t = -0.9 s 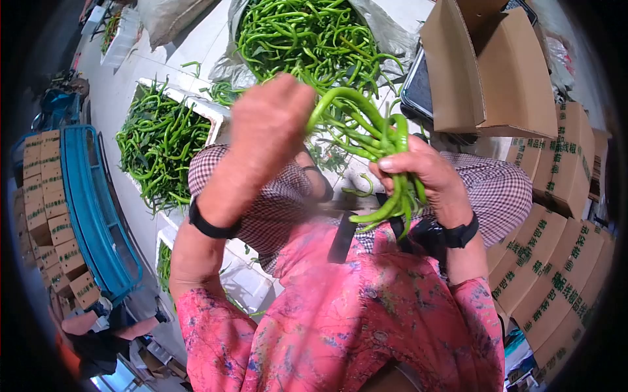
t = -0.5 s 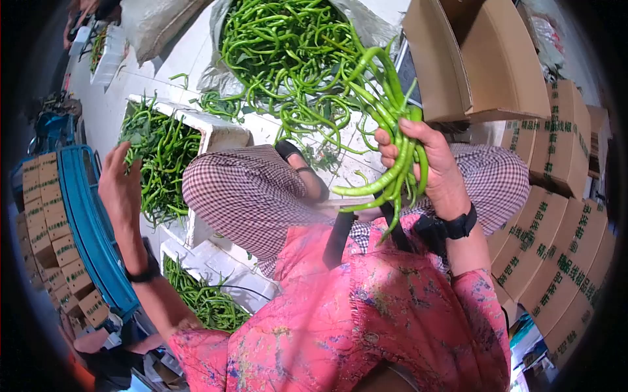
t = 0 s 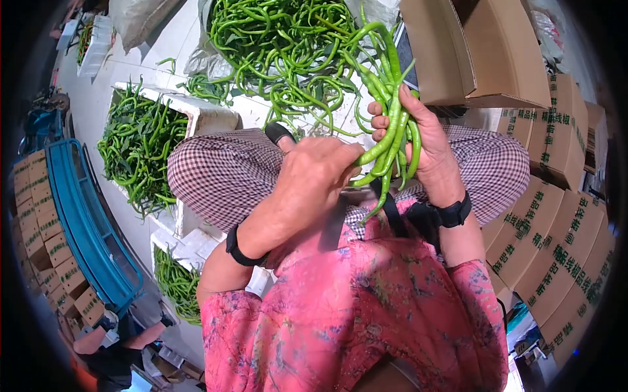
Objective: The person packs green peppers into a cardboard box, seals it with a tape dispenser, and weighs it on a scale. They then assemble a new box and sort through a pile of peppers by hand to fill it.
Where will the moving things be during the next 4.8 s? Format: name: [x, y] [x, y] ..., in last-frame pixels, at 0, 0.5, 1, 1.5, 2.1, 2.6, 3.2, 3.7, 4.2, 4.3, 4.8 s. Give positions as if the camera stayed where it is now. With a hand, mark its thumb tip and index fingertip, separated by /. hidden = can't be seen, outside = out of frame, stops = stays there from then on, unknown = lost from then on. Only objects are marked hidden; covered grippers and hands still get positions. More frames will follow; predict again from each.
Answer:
bunch of long green peppers: [392, 122] [383, 118] [373, 131] [362, 124] [374, 121] [381, 116] [380, 122] [406, 111] [393, 91] [395, 92] [405, 89]
bunch of long green peppers: hidden hidden hidden hidden [282, 107] [320, 121] [334, 122] [300, 116] [353, 117] [352, 113] [331, 109]
single green pepper: [371, 155] [100, 159] hidden hidden hidden hidden hidden hidden hidden hidden hidden
left hand: [345, 166]/[352, 143] [110, 191]/[93, 176] [359, 140]/[351, 113] [327, 108]/[318, 90] [307, 109]/[306, 104] [347, 128]/[339, 117] [359, 131]/[358, 122] [309, 127]/[308, 120] [375, 138]/[366, 121] [369, 131]/[365, 115] [344, 123]/[344, 108]
right hand: [402, 87]/[378, 91] [388, 94]/[365, 97] [378, 116]/[357, 104] [360, 127]/[344, 110] [372, 118]/[354, 103] [382, 110]/[368, 96] [376, 118]/[365, 102] [410, 98]/[398, 87] [396, 92]/[380, 82] stops

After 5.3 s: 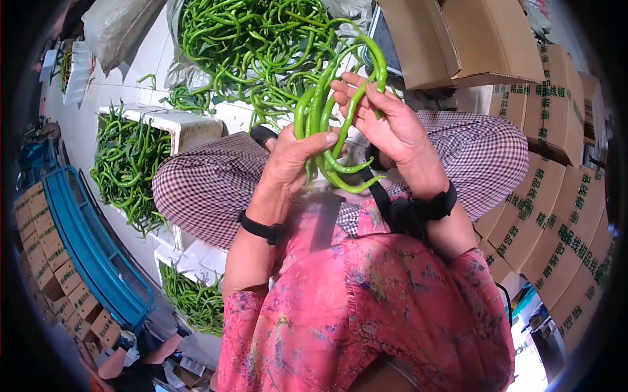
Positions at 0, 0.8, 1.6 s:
bunch of long green peppers: [376, 76] [389, 81] [348, 106]
bunch of long green peppers: [314, 122] [270, 128] [294, 107]
left hand: [335, 134]/[335, 115] [285, 143]/[287, 131] [323, 121]/[318, 108]
right hand: [372, 83]/[346, 76] [375, 80]/[367, 79] [343, 111]/[324, 112]

